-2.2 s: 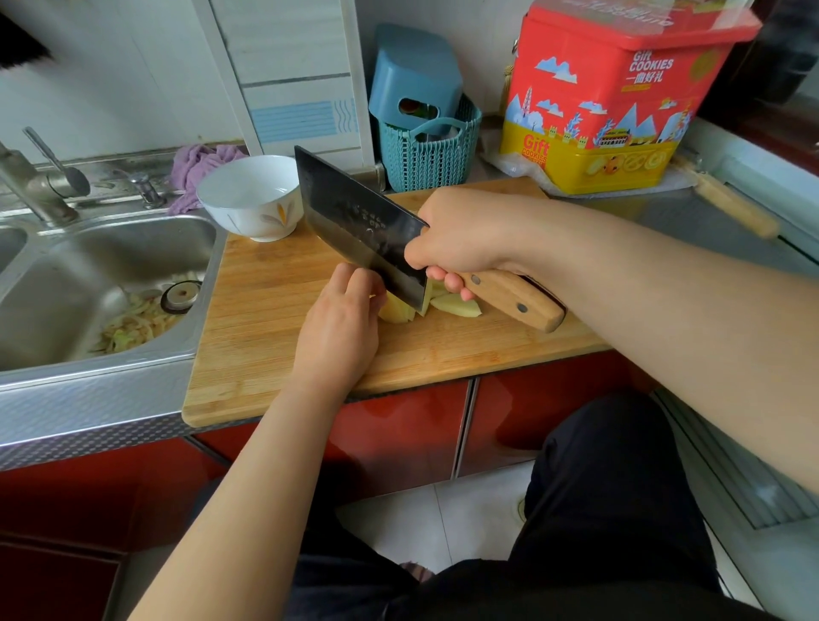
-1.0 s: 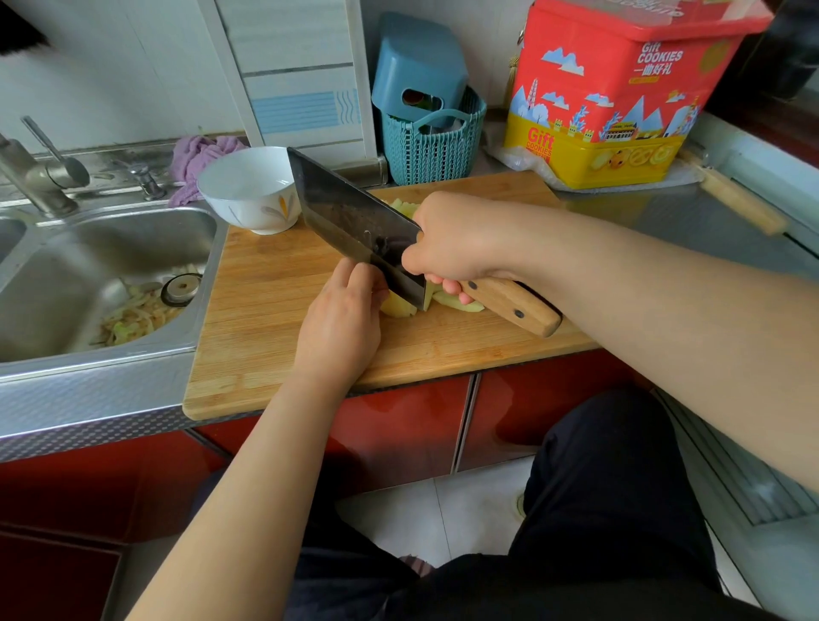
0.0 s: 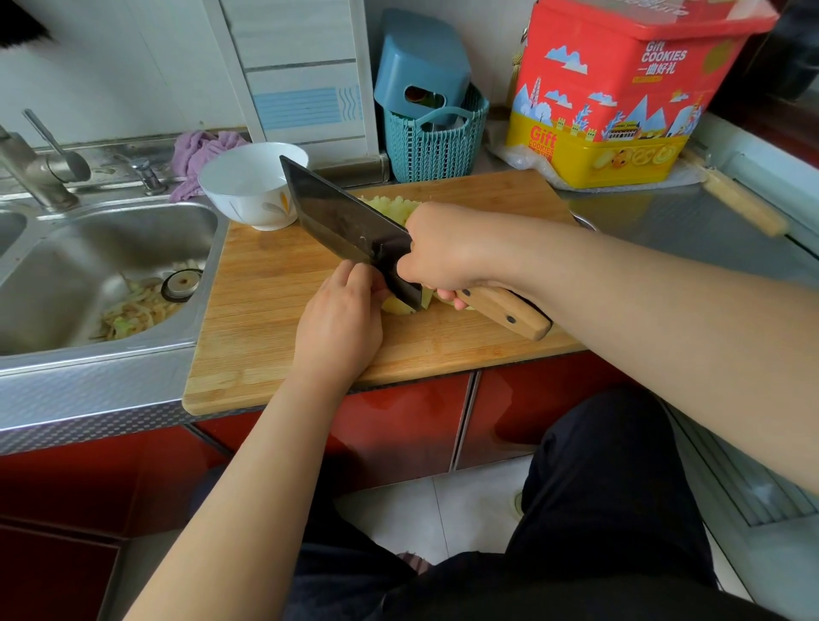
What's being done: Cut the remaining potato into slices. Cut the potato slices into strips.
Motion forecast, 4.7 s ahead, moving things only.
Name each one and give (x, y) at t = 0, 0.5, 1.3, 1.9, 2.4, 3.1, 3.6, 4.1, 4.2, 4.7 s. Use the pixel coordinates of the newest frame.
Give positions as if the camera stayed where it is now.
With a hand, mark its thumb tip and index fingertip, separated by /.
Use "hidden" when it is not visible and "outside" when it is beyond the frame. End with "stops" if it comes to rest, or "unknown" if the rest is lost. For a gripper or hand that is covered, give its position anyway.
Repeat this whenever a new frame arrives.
cleaver with wooden handle: (371, 241) (379, 250) (390, 227) (421, 206) (462, 255) (485, 228) (494, 226) (495, 220) (494, 220) (491, 205)
peeled potato piece: (394, 305) (390, 302) (397, 301) (401, 294) (401, 294) (401, 294) (401, 294) (397, 291) stops
thin potato slice: hidden hidden hidden (444, 204) (442, 237) (422, 198) (418, 259) (414, 264) stops
left hand: (370, 292)/(368, 288) (376, 290)/(370, 285) (388, 294)/(379, 285) (284, 204)/(281, 200) (442, 248)/(444, 213) (414, 184)/(421, 183) (400, 258)/(415, 268) (392, 321)/(418, 281) (390, 316)/(423, 279) (397, 312)/(422, 268)
right hand: (411, 261)/(424, 280) (413, 275)/(427, 295) (427, 251)/(445, 267) (461, 261)/(472, 223) (469, 299)/(478, 259) (515, 281)/(534, 251) (515, 271)/(539, 253) (517, 268)/(541, 249) (516, 268)/(539, 248) (517, 256)/(542, 231)

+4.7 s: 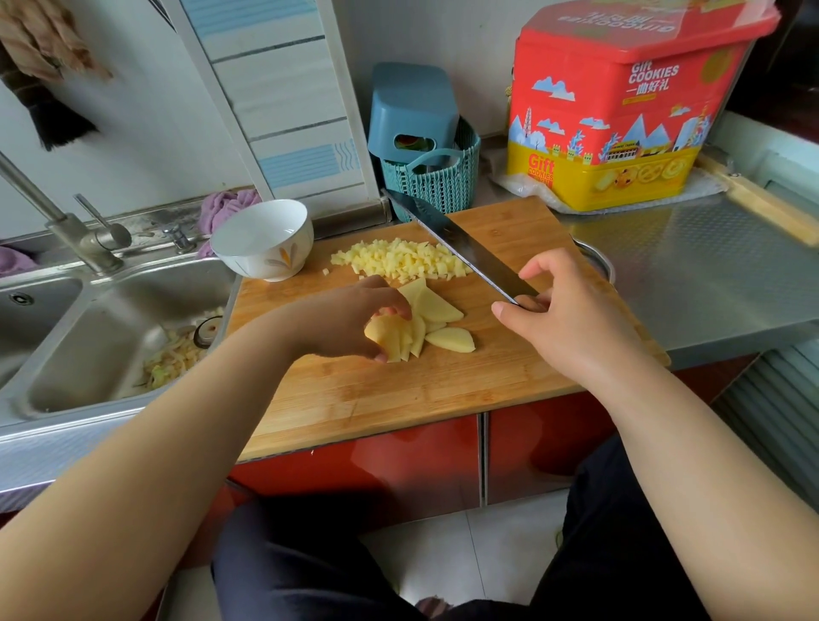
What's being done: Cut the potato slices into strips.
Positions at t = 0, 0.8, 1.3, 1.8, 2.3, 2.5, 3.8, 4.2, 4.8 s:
cleaver with wooden handle: (466, 251) (413, 258) (377, 326) (409, 311) (379, 323) (365, 322) (347, 313) (348, 322) (343, 315)
peeled potato piece: (384, 334) (369, 346) (323, 331) (343, 354) (353, 353) (351, 359) stops
left hand: (388, 359)/(413, 311) (379, 356)/(386, 331) (333, 312)/(330, 297) (365, 372)/(341, 320) (378, 357)/(337, 341) (372, 367)/(336, 332) (351, 352)/(352, 348) (353, 354)/(350, 347) (345, 353)/(344, 351)
right hand: (495, 301)/(521, 272) (450, 281)/(445, 258) (405, 340)/(414, 336) (441, 324)/(445, 316) (403, 337)/(403, 320) (392, 335)/(388, 313) (401, 326)/(396, 326) (400, 335)/(403, 341) (396, 330)/(394, 325)

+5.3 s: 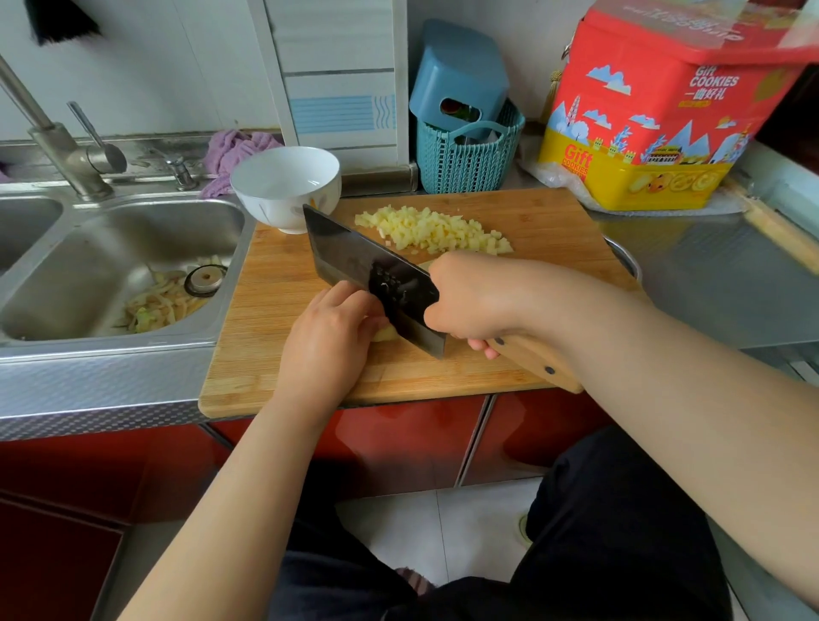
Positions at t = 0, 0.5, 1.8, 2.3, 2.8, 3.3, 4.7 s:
cleaver with wooden handle: (386, 284) (397, 275) (393, 276) (379, 291) (392, 275) (376, 294) (375, 300)
peeled potato piece: (383, 332) (384, 331) (382, 333) (376, 336) (378, 334) (371, 339) (364, 342)
left hand: (377, 318)/(374, 314) (368, 319)/(368, 318) (362, 319)/(361, 321) (368, 323)/(360, 322) (365, 323)/(362, 324) (365, 326)/(359, 326) (361, 329)/(355, 330)
right hand: (440, 304)/(448, 312) (450, 302)/(455, 311) (445, 306)/(452, 311) (433, 315)/(439, 330) (444, 308)/(446, 306) (429, 311)/(437, 326) (428, 322)/(434, 337)

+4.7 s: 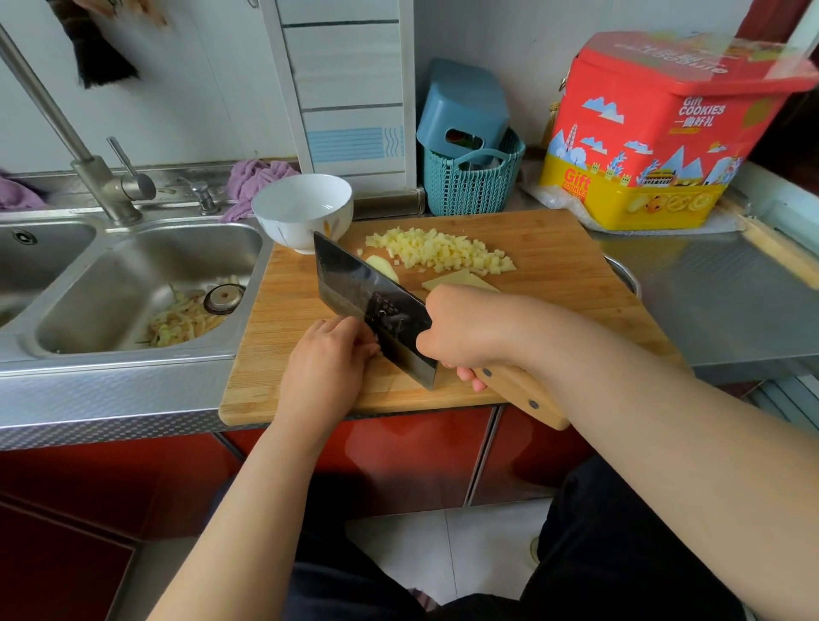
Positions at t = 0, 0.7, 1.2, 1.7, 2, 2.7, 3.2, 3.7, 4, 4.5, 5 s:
cleaver with wooden handle: (384, 314) (385, 276) (396, 318) (397, 330) (396, 331) (400, 355) (380, 366) (381, 356) (422, 287) (434, 263) (470, 237)
peeled potato piece: (374, 353) (389, 341) (389, 341) hidden hidden hidden hidden hidden hidden hidden hidden
broad potato slice: (380, 268) (434, 199) (397, 312) (390, 302) (409, 257) (510, 288) (510, 288) (510, 288) (510, 288) hidden hidden
bunch of potato strips: hidden hidden (408, 293) (408, 307) (406, 307) (401, 330) (397, 320) (401, 324) (401, 324) (401, 333) (392, 329)
left hand: (371, 342)/(365, 344) (273, 198)/(278, 194) (356, 341)/(367, 314) (343, 295)/(346, 295) (374, 243)/(380, 244) (385, 351)/(411, 314) (391, 338)/(412, 316) (397, 253)/(406, 259) (325, 164)/(328, 153) (394, 316)/(399, 303) (378, 359)/(408, 293)
right hand: (433, 334)/(439, 349) (404, 288)/(414, 310) (413, 357)/(419, 325) (414, 369)/(419, 332) (414, 368)/(419, 331) (419, 389)/(420, 354) (416, 404)/(415, 368) (435, 399)/(424, 359) (468, 304)/(467, 321) (479, 273)/(472, 292) (513, 246)/(502, 261)

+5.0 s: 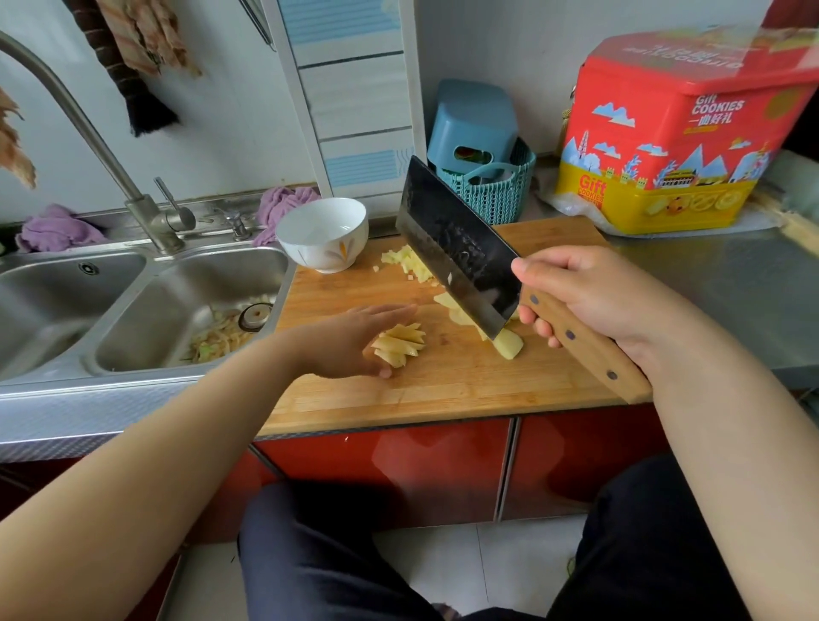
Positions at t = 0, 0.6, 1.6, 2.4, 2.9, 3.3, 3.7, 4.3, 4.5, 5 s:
cleaver with wooden handle: (466, 253) (448, 285) (423, 294) (430, 292) (430, 267) (416, 290) (431, 294) (410, 291) (407, 299) (422, 280)
left hand: (390, 372)/(418, 307) (422, 336)/(409, 310) (398, 325)/(407, 322) (422, 349)/(411, 315) (424, 340)/(411, 329) (415, 338)/(414, 335) (417, 341)/(414, 337) stops
right hand: (507, 260)/(499, 275) (480, 287)/(477, 300) (449, 287)/(449, 298) (457, 285)/(455, 297) (462, 261)/(462, 284) (440, 275)/(458, 300) (465, 283)/(469, 293) (442, 268)/(459, 303) (436, 278)/(449, 313) (457, 261)/(471, 295)

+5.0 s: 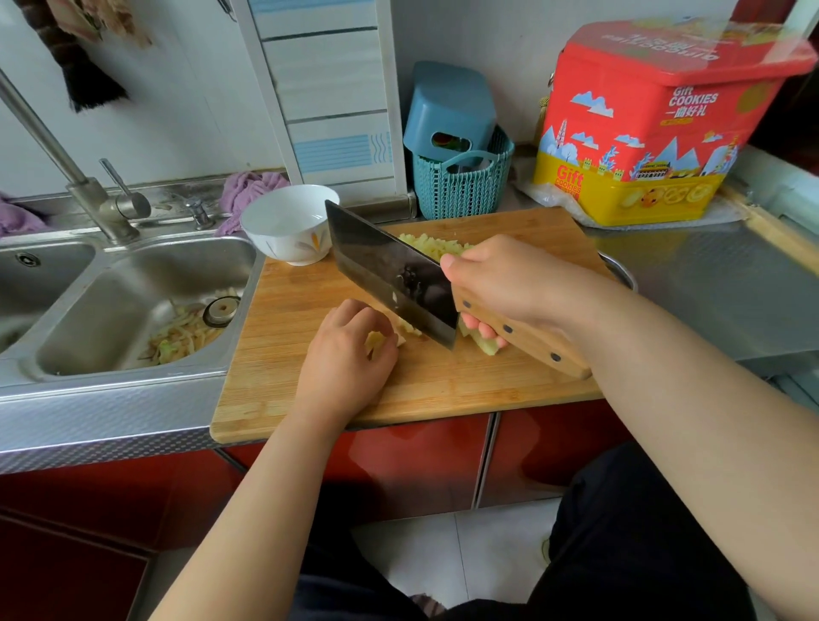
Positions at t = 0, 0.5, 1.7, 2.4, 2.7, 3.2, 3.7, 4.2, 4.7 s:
cleaver with wooden handle: (402, 275) (381, 297) (370, 302) (374, 290) (369, 305) (381, 304) (364, 307) (360, 313) (367, 278)
bunch of potato strips: (384, 338) (376, 346) (372, 352) (378, 349) (382, 355) (383, 357) (378, 355) (380, 349) (382, 343)
left hand: (392, 337)/(387, 335) (387, 343)/(382, 339) (382, 347)/(381, 343) (375, 341)/(372, 344) (375, 348)/(372, 347) (378, 352)/(373, 351) (367, 350)/(362, 355) (369, 354)/(364, 356) (366, 345)/(365, 340)
right hand: (439, 255)/(454, 291) (413, 275)/(430, 317) (401, 285)/(416, 326) (409, 268)/(429, 312) (401, 284)/(419, 325) (417, 281)/(424, 312) (399, 282)/(418, 327) (389, 295)/(397, 327) (406, 265)/(404, 285)

